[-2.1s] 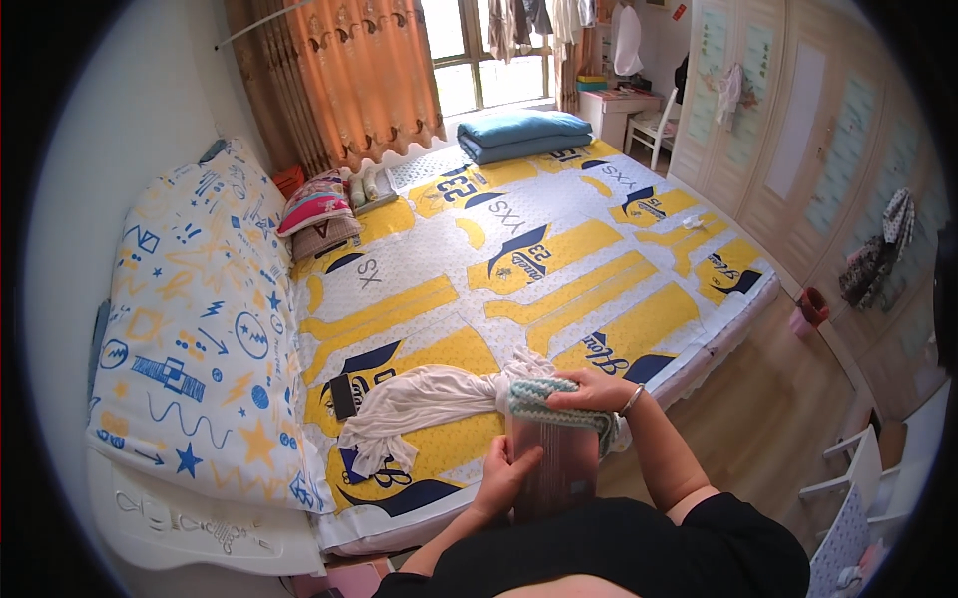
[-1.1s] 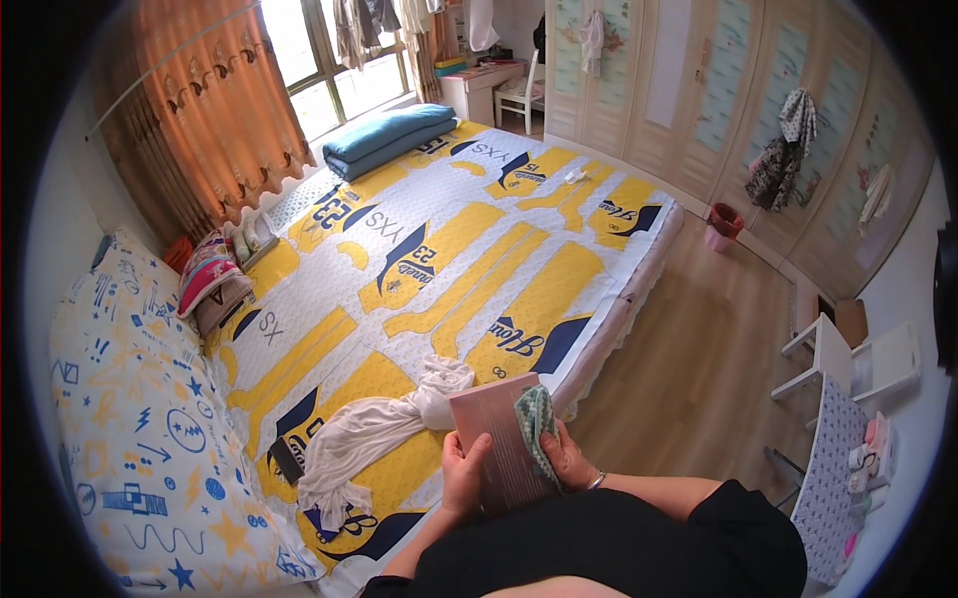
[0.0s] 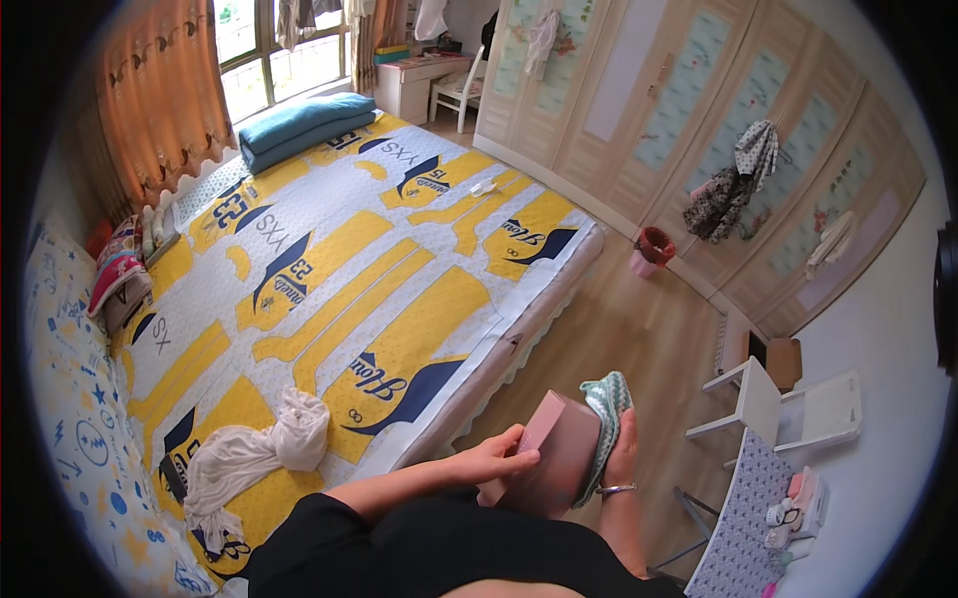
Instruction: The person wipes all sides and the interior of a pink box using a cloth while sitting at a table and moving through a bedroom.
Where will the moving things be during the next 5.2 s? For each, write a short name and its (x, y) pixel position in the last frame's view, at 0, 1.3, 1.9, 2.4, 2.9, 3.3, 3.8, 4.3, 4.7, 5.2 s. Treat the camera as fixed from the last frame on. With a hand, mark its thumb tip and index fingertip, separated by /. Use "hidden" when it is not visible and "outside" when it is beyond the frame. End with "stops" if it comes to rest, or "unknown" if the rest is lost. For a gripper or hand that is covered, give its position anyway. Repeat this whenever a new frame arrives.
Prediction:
pink box: (551, 454) (636, 272) (667, 236) (661, 207) (673, 176) (676, 174) (650, 157) (627, 132) (607, 116) (587, 110)
green and white zigzag cloth: (603, 423) (636, 263) (665, 237) (667, 182) (676, 173) (670, 150) (643, 135) (615, 114) (596, 102) (580, 99)
left hand: (539, 458)/(534, 446) (623, 241)/(650, 254) (652, 213)/(673, 221) (649, 184)/(663, 184) (665, 163)/(681, 176) (661, 155)/(673, 157) (636, 140)/(645, 141) (617, 118)/(616, 125) (603, 105)/(592, 110) (582, 102)/(573, 110)
right hand: (631, 411)/(608, 401) (625, 277)/(627, 254) (660, 250)/(656, 230) (669, 186)/(670, 179) (672, 182)/(668, 169) (672, 148)/(670, 145) (646, 132)/(644, 134) (615, 110)/(613, 115) (597, 96)/(594, 104) (581, 93)/(579, 103)

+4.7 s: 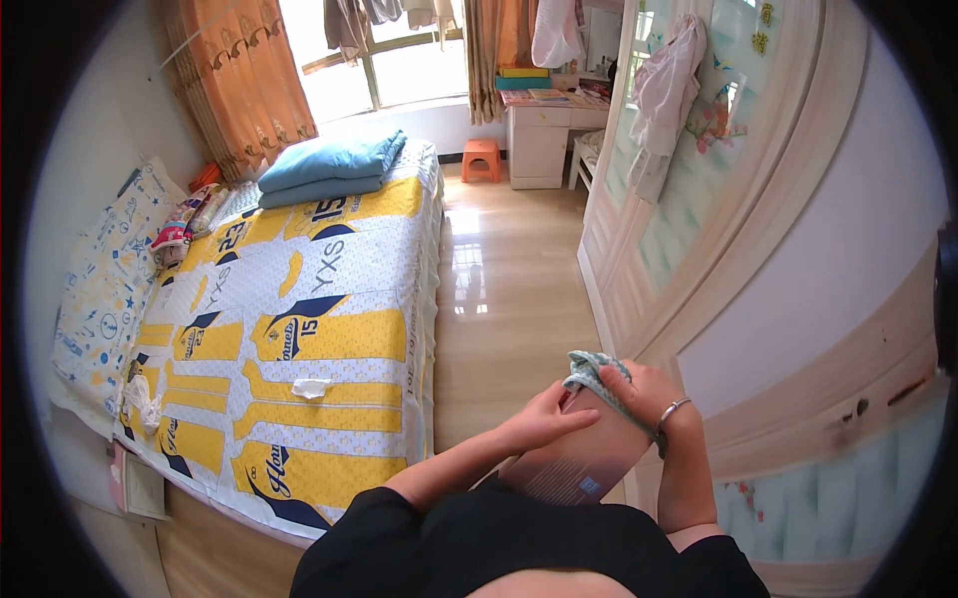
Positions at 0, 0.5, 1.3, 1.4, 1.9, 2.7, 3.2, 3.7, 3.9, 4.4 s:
pink box: (581, 451) (578, 378) (508, 255) (506, 247) (521, 173) (518, 148) (484, 127) (482, 137) (464, 122) (477, 105)
green and white zigzag cloth: (602, 380) (605, 328) (543, 236) (544, 228) (546, 193) (536, 121) (502, 108) (461, 104) (476, 135) (489, 109)
left hand: (596, 414)/(587, 390) (569, 352)/(555, 350) (496, 257)/(482, 266) (498, 248)/(484, 256) (514, 173)/(499, 180) (514, 152)/(505, 155) (472, 120)/(482, 133) (466, 132)/(482, 143) (461, 121)/(478, 119) (463, 101)/(464, 108)
right hand: (602, 369)/(614, 374) (604, 315)/(610, 331) (554, 228)/(544, 234) (554, 224)/(541, 230) (543, 193)/(531, 206) (535, 118)/(533, 124) (503, 103)/(500, 111) (470, 106)/(462, 107) (460, 127)/(451, 128) (482, 98)/(477, 105)

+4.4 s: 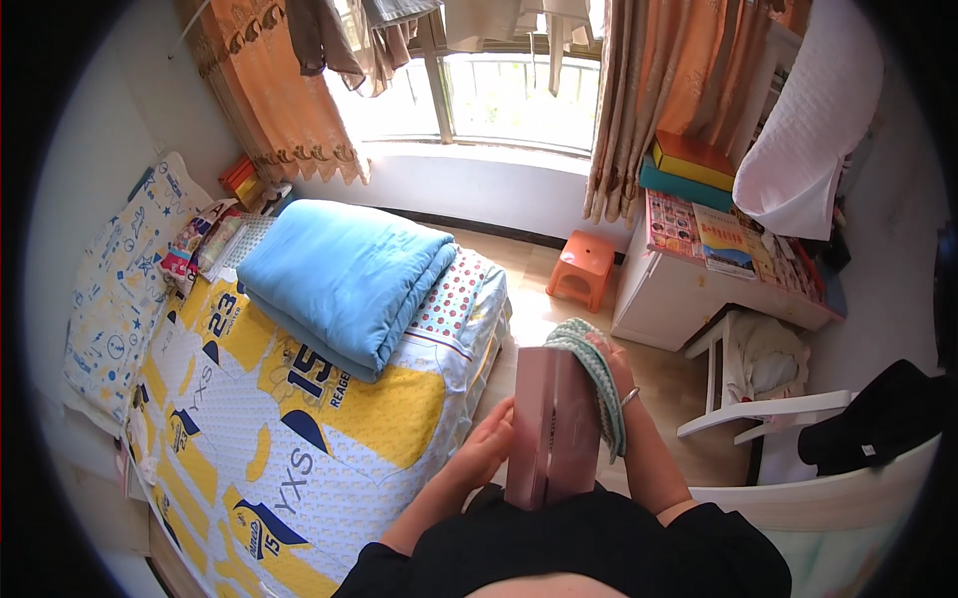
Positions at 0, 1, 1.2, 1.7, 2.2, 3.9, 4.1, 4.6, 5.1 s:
pink box: (552, 425) (529, 396) (514, 388) (482, 409) (460, 388) (387, 433) (397, 439) (416, 446) (427, 479)
green and white zigzag cloth: (593, 375) (539, 337) (542, 343) (466, 325) (493, 325) (419, 408) (448, 410) (504, 420) (515, 438)
left hand: (514, 422)/(523, 395) (528, 401)/(495, 354) (511, 397)/(481, 350) (477, 396)/(458, 350) (457, 393)/(432, 348) (352, 414)/(358, 382) (357, 420)/(364, 390) (383, 440)/(377, 400) (387, 490)/(360, 454)
right hand: (589, 334)/(575, 339) (519, 311)/(494, 302) (525, 310)/(518, 320) (432, 314)/(443, 302) (492, 298)/(504, 300) (404, 411)/(417, 392) (442, 401)/(450, 407) (520, 413)/(492, 413) (517, 447)/(497, 449)

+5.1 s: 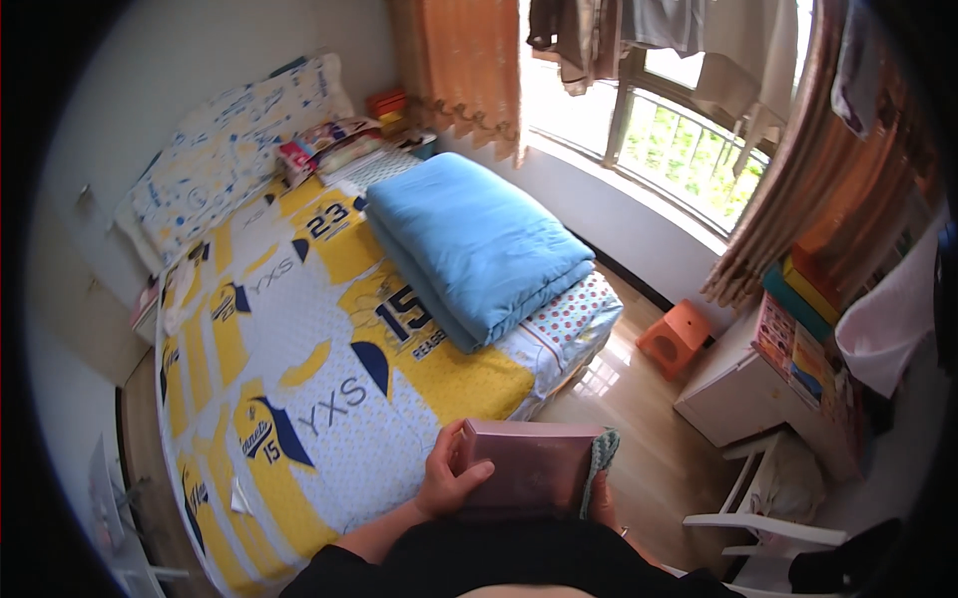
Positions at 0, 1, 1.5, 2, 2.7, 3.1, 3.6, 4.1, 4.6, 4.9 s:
pink box: (530, 469) (378, 562) outside outside outside hidden hidden hidden hidden hidden
green and white zigzag cloth: (602, 460) (361, 494) (287, 578) outside outside hidden hidden hidden hidden hidden
left hand: (487, 467)/(468, 421) (368, 583)/(364, 555) outside outside unknown
right hand: (604, 469)/(575, 464) (357, 483)/(367, 479) (279, 583)/(284, 571) outside/(242, 594) outside unknown

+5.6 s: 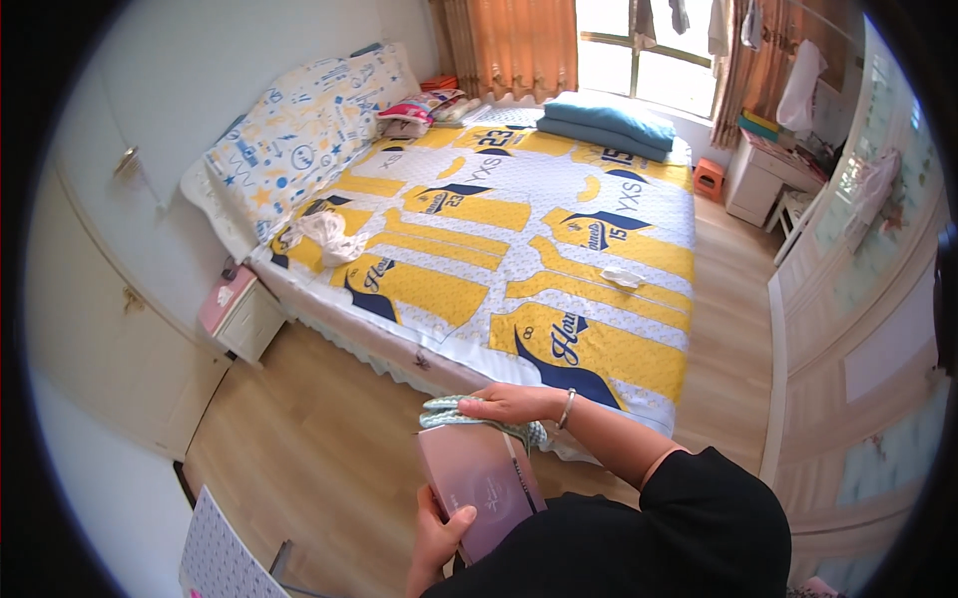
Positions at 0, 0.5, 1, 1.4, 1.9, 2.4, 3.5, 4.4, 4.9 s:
pink box: (482, 486) (444, 425) (378, 404) (391, 360) (399, 275) (406, 231) (390, 246) (386, 252) (380, 229)
green and white zigzag cloth: (473, 416) (428, 354) (362, 338) (420, 315) (434, 289) (434, 261) (438, 245) (399, 221) (430, 241)
left hand: (471, 508)/(447, 480) (424, 437)/(419, 403) (358, 411)/(364, 385) (365, 374)/(373, 354) (377, 283)/(380, 271) (380, 237)/(383, 206) (372, 214)/(390, 204) (383, 227)/(394, 222) (374, 217)/(389, 206)
right hand: (460, 408)/(463, 418) (419, 350)/(426, 346) (344, 337)/(354, 318) (407, 305)/(418, 310) (435, 267)/(423, 276) (423, 247)/(437, 251) (437, 241)/(444, 256) (381, 232)/(388, 224) (435, 233)/(442, 240)

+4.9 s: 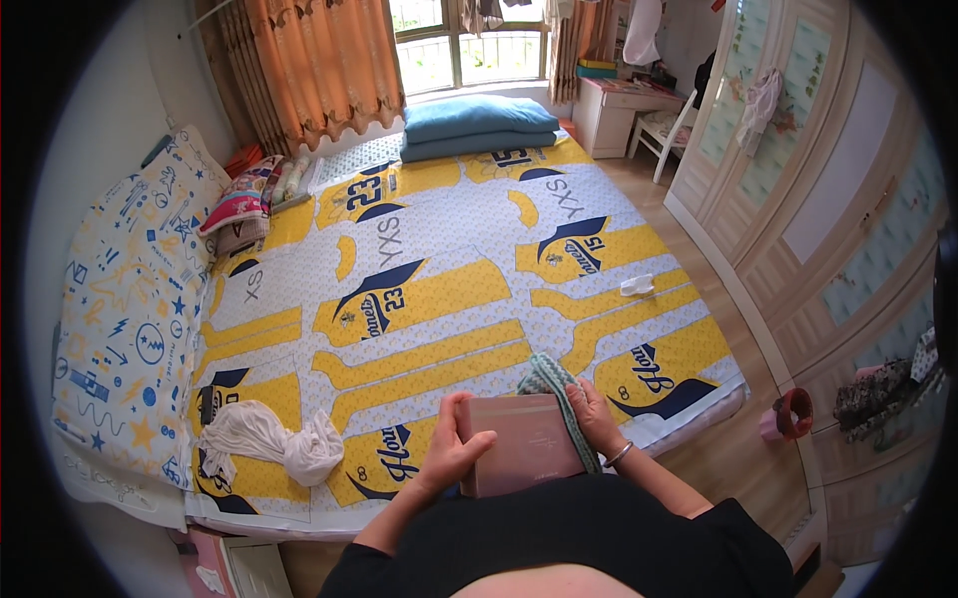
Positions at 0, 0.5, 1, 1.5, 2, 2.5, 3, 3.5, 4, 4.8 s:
pink box: (522, 444) (519, 433) (560, 405) (529, 412) (511, 406) (504, 408) (494, 422) (503, 427) (511, 426) (500, 415)
green and white zigzag cloth: (558, 398) (586, 408) (577, 341) (550, 343) (559, 382) (554, 387) (520, 390) (479, 394) (503, 376) (545, 422)
left hand: (492, 436)/(474, 398) (488, 445)/(462, 403) (528, 442)/(514, 396) (512, 415)/(500, 398) (505, 414)/(485, 396) (479, 388)/(444, 333) (449, 350)/(462, 356) (457, 368)/(479, 359) (458, 347)/(478, 343) (477, 357)/(474, 353)
right hand: (570, 386)/(561, 385) (592, 396)/(565, 400) (579, 340)/(574, 332) (552, 324)/(554, 344) (561, 366)/(555, 359) (549, 394)/(536, 373) (512, 442)/(522, 390) (474, 447)/(449, 416) (486, 347)/(497, 354) (544, 376)/(519, 382)

